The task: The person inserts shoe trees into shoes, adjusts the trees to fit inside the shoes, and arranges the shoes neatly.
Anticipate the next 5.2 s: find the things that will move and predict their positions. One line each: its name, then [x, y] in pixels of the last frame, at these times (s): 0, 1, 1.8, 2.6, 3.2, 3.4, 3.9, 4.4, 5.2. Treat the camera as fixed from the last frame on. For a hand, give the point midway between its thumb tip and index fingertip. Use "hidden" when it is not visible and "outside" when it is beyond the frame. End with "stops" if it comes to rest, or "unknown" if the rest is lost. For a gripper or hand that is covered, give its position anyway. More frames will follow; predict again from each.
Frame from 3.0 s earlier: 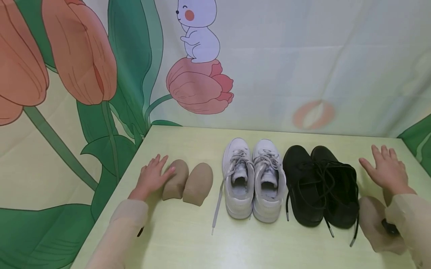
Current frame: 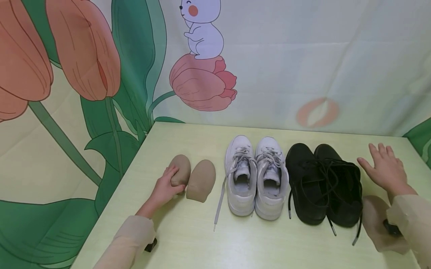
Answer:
tan shoe tree: [179, 171] [183, 165] [191, 162] [201, 162] [206, 164] [208, 165] [211, 166] [214, 166] hidden
left hand: [180, 171] [183, 166] [190, 163] [198, 164] [203, 166] [205, 166] unknown
right hand: [344, 147] [333, 144] [326, 142] [312, 140] [300, 143] [295, 144] [289, 147] [283, 149] [266, 156]

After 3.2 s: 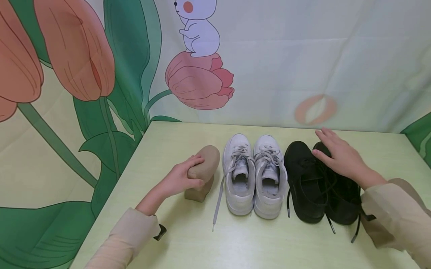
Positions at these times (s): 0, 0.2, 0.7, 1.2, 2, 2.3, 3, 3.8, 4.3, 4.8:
tan shoe tree: [204, 164] [206, 165] [209, 165] [212, 166] hidden hidden [218, 169] [221, 172] [223, 174] [226, 176]
right hand: [298, 141] [294, 142] [287, 145] [281, 147] [265, 155] [260, 157] [247, 161] [237, 163] [233, 162] [231, 160]

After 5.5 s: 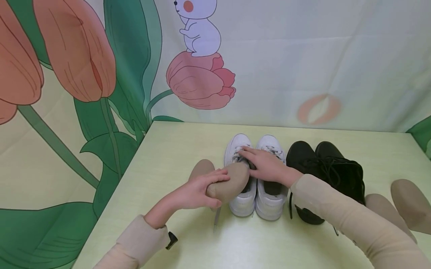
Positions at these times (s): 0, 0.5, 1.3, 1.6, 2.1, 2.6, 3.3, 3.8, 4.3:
tan shoe tree: [229, 182] [229, 183] [235, 185] [237, 185] [236, 185] [238, 188] [241, 186] stops
left hand: [220, 184] [220, 184] [225, 183] [228, 182] [227, 181] [229, 185] [234, 182] stops

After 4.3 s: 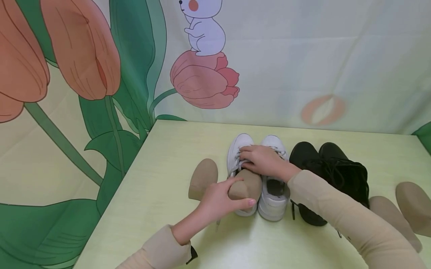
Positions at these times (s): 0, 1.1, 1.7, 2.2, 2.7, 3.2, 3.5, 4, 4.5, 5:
left hand: [240, 183] [241, 184] [244, 181] [245, 187] [250, 185] [251, 183] [250, 182] [249, 181] [248, 178] [245, 176]

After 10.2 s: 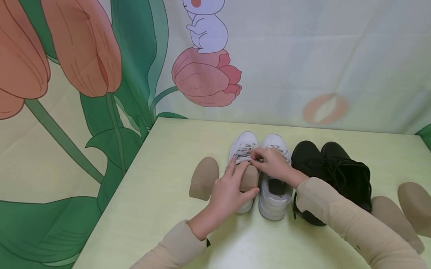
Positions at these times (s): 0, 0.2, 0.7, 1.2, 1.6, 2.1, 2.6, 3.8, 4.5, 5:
left hand: [245, 170] [245, 170] [245, 168] [243, 166] [239, 166] [238, 168] [237, 166] [232, 161] [234, 162] [244, 164]

